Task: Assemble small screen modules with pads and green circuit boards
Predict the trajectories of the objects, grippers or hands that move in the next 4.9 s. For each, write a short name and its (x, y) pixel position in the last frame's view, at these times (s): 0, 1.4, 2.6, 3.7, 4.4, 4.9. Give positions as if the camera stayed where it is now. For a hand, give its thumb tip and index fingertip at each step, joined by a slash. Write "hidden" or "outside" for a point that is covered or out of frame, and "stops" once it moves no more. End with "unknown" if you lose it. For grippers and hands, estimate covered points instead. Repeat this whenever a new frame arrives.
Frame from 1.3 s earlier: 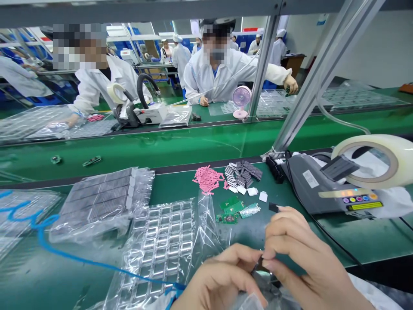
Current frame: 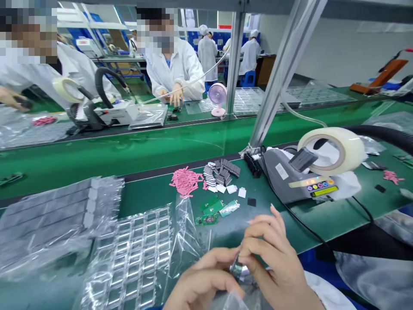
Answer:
clear plastic screen frame: (234, 303) (234, 295) (235, 300) (191, 255) (223, 296) (202, 305)
dark glass LCD screen: (236, 261) (233, 258) (233, 256) (204, 234) (218, 254) (231, 273)
left hand: outside/(240, 289) outside/(243, 291) outside/(242, 291) (183, 257)/(202, 244) outside/(231, 274) (197, 306)/(220, 289)
right hand: (246, 245)/(245, 263) (238, 244)/(241, 253) (240, 245)/(241, 257) (242, 250)/(245, 263) (228, 261)/(222, 257) outside/(234, 257)

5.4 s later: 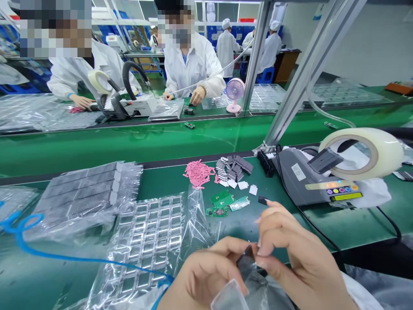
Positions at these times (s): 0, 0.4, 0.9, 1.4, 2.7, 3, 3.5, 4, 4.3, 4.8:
clear plastic screen frame: (230, 299) (239, 303) (242, 304) (238, 303) (224, 280) (213, 274) (223, 258) (228, 270) (231, 269) (218, 253)
dark glass LCD screen: (247, 258) (246, 260) (243, 258) (243, 257) (241, 259) (245, 236) (233, 260) (229, 269) (232, 269) (217, 250)
left hand: outside/(247, 296) outside/(252, 297) outside/(254, 294) outside/(254, 294) (216, 287)/(235, 265) (207, 284)/(228, 258) (218, 272)/(231, 241) (220, 281)/(233, 249) (224, 286)/(237, 254) (214, 266)/(221, 232)
right hand: (259, 251)/(264, 258) (253, 244)/(257, 258) (252, 243)/(254, 259) (252, 244)/(252, 260) (233, 263)/(227, 250) (250, 242)/(241, 232) (242, 267)/(235, 246) (240, 274)/(230, 259) (243, 274)/(231, 258) (226, 289)/(215, 239)

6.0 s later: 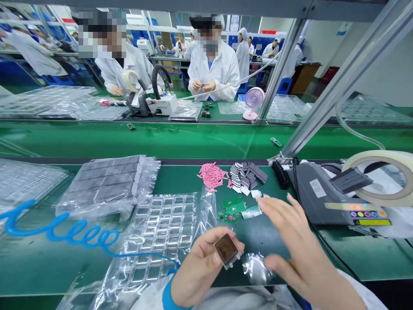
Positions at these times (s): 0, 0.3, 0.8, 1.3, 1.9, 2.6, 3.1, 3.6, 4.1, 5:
clear plastic screen frame: (227, 251) (211, 249) (210, 254) (248, 252) (247, 244) (264, 263) (265, 279) (259, 275) (259, 274) (251, 267)
dark glass LCD screen: (226, 249) (211, 247) (209, 252) (247, 251) (245, 243) (263, 260) (264, 276) (258, 272) (258, 271) (250, 264)
pink connector strip: hidden hidden hidden (254, 262) (253, 251) (270, 275) (271, 292) (265, 286) (266, 287) (257, 280)
white and black foam pad: (267, 200) (267, 200) (267, 200) (267, 200) (267, 200) (267, 246) (266, 251) (258, 241) (253, 240) (255, 243)
left hand: (220, 257)/(232, 235) (202, 253)/(217, 234) (203, 264)/(217, 237) (247, 261)/(251, 238) (244, 251)/(248, 231) (260, 267)/(270, 249) (266, 295)/(276, 266) (259, 291)/(268, 256) (258, 295)/(269, 265) (246, 272)/(259, 254)
right hand: (256, 257)/(248, 212) (217, 195)/(219, 191) (231, 217)/(235, 225) (278, 249)/(263, 272) (278, 224)/(270, 220) (272, 249)/(269, 236) (279, 252)/(264, 235) (268, 241)/(259, 234) (268, 246)/(259, 245) (263, 250)/(259, 255)

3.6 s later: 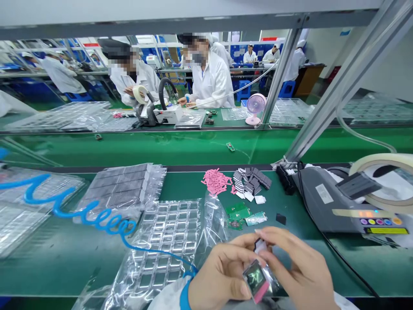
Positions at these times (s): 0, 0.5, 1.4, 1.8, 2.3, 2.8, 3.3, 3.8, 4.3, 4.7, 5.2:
clear plastic screen frame: (256, 281) (257, 280) (249, 272) (253, 282) (264, 301) (256, 262) (254, 264) (250, 264) (258, 277) (258, 286) (262, 289)
dark glass LCD screen: (255, 278) (255, 277) (248, 270) (252, 279) (263, 298) (255, 260) (253, 264) hidden hidden hidden (261, 286)
pink connector strip: (261, 292) (263, 292) (255, 286) (259, 297) outside (264, 267) hidden hidden hidden hidden (270, 303)
white and black foam pad: (260, 247) (257, 246) (261, 249) (268, 261) (278, 280) (284, 264) (263, 265) (254, 265) (262, 278) (264, 287) (297, 294)
left hand: (255, 296)/(266, 262) (254, 300)/(267, 272) (243, 277)/(258, 261) (246, 289)/(260, 267) outside/(275, 287) (257, 279)/(259, 247) (257, 281)/(253, 246) (257, 283)/(251, 244) outside/(264, 253) (265, 300)/(278, 289) (258, 306)/(274, 280)
right hand: (266, 247)/(258, 240) (267, 252)/(258, 251) (268, 257)/(264, 262) (288, 243)/(274, 237) (289, 279)/(262, 267) (289, 278)/(283, 247) (261, 271)/(262, 263) (260, 278)/(250, 269) (265, 292)/(254, 266) (262, 298)/(250, 270) (298, 272)/(283, 274)

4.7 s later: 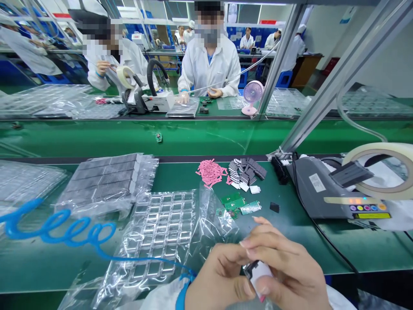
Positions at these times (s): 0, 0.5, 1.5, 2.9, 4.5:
clear plastic screen frame: (256, 277) (259, 280) (249, 267) (239, 250) (258, 247)
dark glass LCD screen: hidden (258, 277) (247, 264) hidden (258, 248)
pink connector strip: hidden (268, 294) (257, 276) hidden (258, 236)
white and black foam pad: (261, 277) (295, 283) (256, 236) (239, 248) hidden
left hand: (262, 291)/(275, 279) (255, 298)/(270, 269) (248, 282)/(256, 250) (241, 264)/(246, 244) (255, 245)/(250, 246)
right hand: (260, 291)/(247, 262) (298, 263)/(283, 265) (264, 249)/(255, 235) (249, 276)/(237, 257) (260, 249)/(261, 261)

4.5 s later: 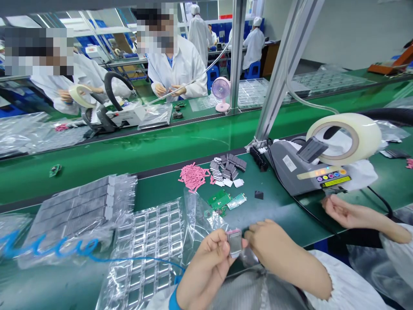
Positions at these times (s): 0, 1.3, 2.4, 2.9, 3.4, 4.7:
clear plastic screen frame: (235, 243) hidden (229, 243) (226, 248) (226, 246) (212, 247)
dark glass LCD screen: (235, 244) hidden (229, 242) (226, 246) (226, 244) hidden
pink connector strip: (234, 232) hidden hidden hidden hidden (222, 247)
piece of clear tape: hidden (333, 190) (251, 253) (232, 259) (230, 252) hidden
right hand: (247, 241)/(250, 252) (340, 182)/(333, 184) (255, 257)/(257, 245) (235, 247)/(244, 263) (231, 235)/(235, 253) (240, 206)/(239, 204)

